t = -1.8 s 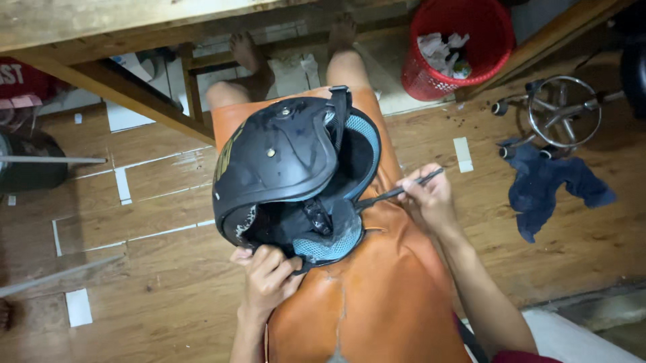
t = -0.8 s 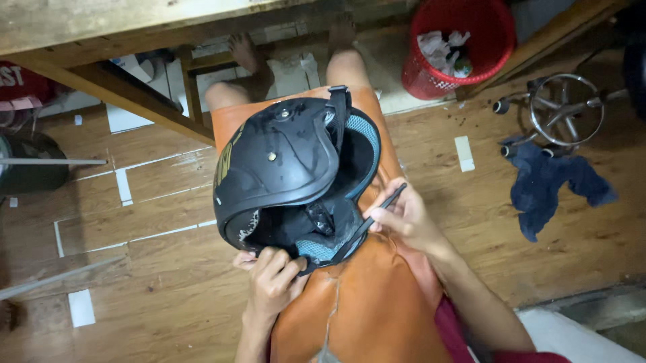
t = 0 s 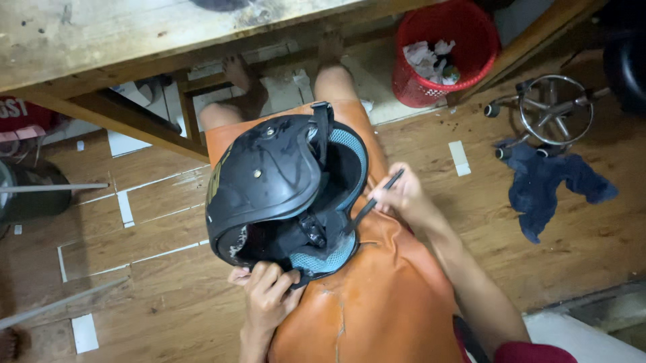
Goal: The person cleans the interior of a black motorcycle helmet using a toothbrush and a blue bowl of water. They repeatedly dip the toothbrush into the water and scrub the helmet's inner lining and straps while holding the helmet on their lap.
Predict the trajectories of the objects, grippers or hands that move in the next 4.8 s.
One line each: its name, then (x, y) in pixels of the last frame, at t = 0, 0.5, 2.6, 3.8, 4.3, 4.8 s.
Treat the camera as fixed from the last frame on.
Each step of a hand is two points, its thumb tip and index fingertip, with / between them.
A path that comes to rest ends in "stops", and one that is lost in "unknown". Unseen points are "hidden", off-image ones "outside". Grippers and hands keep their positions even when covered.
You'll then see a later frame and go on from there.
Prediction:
black toothbrush: (370, 205) (379, 194) outside (370, 196) (365, 212) (349, 231)
left hand: (302, 273)/(295, 278) (297, 274)/(291, 283) (345, 261)/(329, 237) (349, 263)/(334, 244) stops
right hand: (374, 194)/(392, 177) (386, 186)/(406, 169) (338, 4)/(370, 23) (370, 179)/(384, 189) (361, 183)/(380, 196) (351, 202)/(373, 213)

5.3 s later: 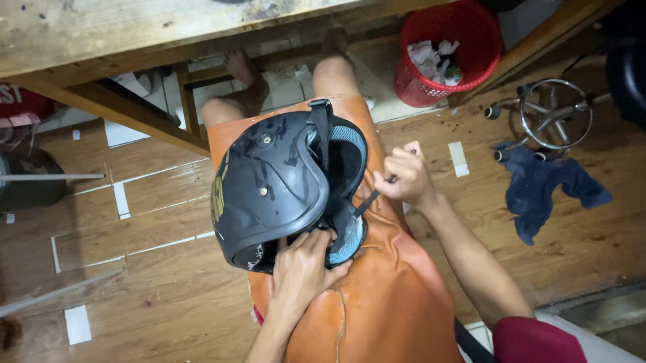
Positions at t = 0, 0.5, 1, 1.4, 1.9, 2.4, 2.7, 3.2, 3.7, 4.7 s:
black motorcycle helmet: (288, 189) (289, 190) (284, 195) (273, 205) (284, 198) stops
black toothbrush: (374, 195) (368, 194) (358, 209) (369, 208) (368, 198) (369, 199) (382, 236) (380, 271) (362, 253) (366, 254)
left hand: (348, 261)/(332, 241) (349, 264)/(332, 243) (340, 263)/(327, 244) (335, 262)/(322, 253) (341, 267)/(328, 247) (342, 267)/(333, 249) (344, 260)/(332, 241) (346, 262)/(337, 244) (352, 263)/(338, 240) (345, 264)/(336, 241)
right hand: (369, 173)/(388, 187) (369, 174)/(384, 184) (362, 186)/(379, 193) (374, 181)/(389, 199) (376, 184)/(389, 199) (378, 182)/(389, 196) (405, 247)/(391, 224) (397, 292)/(382, 254) (380, 275)/(381, 278) (384, 282)/(385, 281)

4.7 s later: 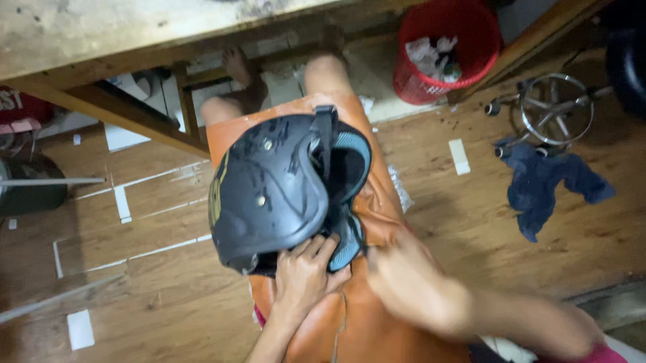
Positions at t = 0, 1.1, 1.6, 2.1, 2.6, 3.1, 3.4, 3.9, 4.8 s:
black toothbrush: (366, 252) (373, 260) (362, 229) (377, 286) (360, 250) (361, 228) (359, 227) (380, 245) (368, 211)
right hand: (384, 280)/(385, 279) (396, 282)/(377, 248) (382, 268)/(372, 236) (397, 301)/(381, 272) (377, 274)/(372, 261) (379, 262)/(374, 237) (379, 258)/(372, 240) (407, 264)/(380, 233) (362, 222)/(375, 208)

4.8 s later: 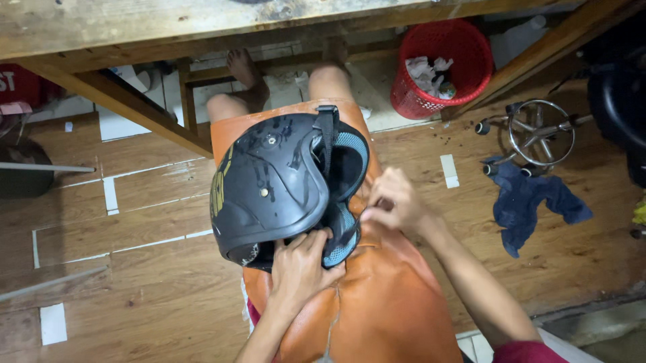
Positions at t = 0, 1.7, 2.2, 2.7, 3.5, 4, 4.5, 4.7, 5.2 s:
black toothbrush: (367, 214) outside (369, 157) (348, 239) (361, 222) (372, 212) (349, 243) (358, 232) (375, 217)
right hand: (361, 224)/(374, 211) outside (376, 135)/(413, 127) (353, 207)/(372, 218) (359, 201)/(376, 210) (368, 194)/(388, 203) (359, 209)/(377, 222) (359, 211)/(374, 218) (372, 201)/(389, 213)

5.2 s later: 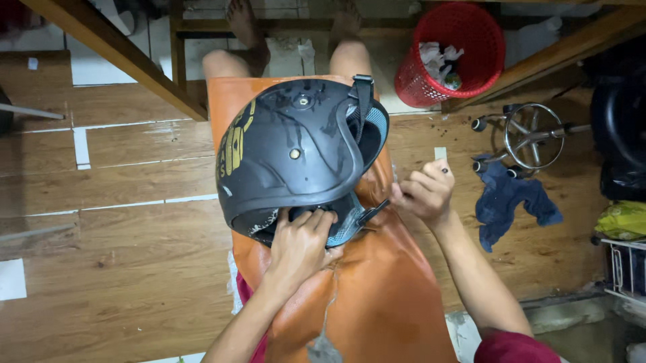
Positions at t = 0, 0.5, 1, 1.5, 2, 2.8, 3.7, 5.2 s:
black toothbrush: (386, 203) (365, 208) (355, 217) (377, 187) (372, 202) (369, 203) (368, 192) (358, 221)
left hand: (343, 246)/(333, 225) (345, 247)/(333, 224) (345, 247)/(333, 224) (345, 243)/(335, 225) (345, 241)/(329, 226) (344, 241)/(328, 224) (345, 241)/(329, 224) (294, 272)/(298, 252)
right hand: (385, 186)/(400, 200) (369, 187)/(383, 192) (356, 196)/(373, 205) (377, 167)/(390, 181) (379, 172)/(397, 188) (375, 180)/(389, 193) (383, 165)/(392, 179) (365, 203)/(371, 211)

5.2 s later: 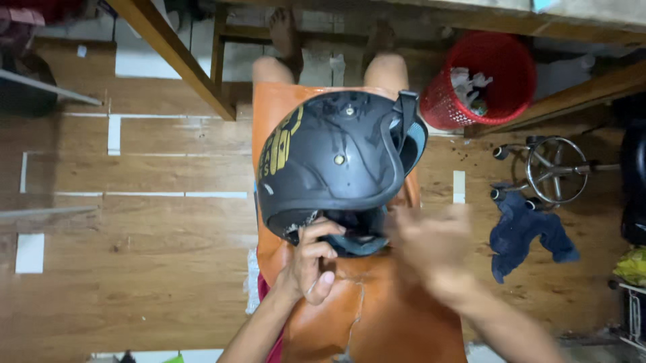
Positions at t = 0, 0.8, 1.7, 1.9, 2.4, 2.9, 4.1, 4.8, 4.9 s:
black motorcycle helmet: (338, 170) (335, 172) (337, 177) (339, 177) (333, 178) (327, 182) (340, 172) stops
black toothbrush: (386, 234) (387, 239) (398, 194) (398, 197) (471, 154) outside (413, 219) (406, 220) (396, 205)
left hand: (327, 275)/(331, 257) (332, 268)/(334, 244) (346, 260)/(342, 242) (349, 260)/(345, 242) (364, 262)/(362, 232) (359, 271)/(361, 234) (371, 260)/(357, 234) stops
right hand: (394, 217)/(399, 225) (397, 219)/(409, 234) (413, 174)/(420, 191) (414, 181)/(420, 195) (494, 150)/(488, 154) outside (413, 217)/(417, 214) (410, 214)/(421, 218) (408, 200)/(422, 208)

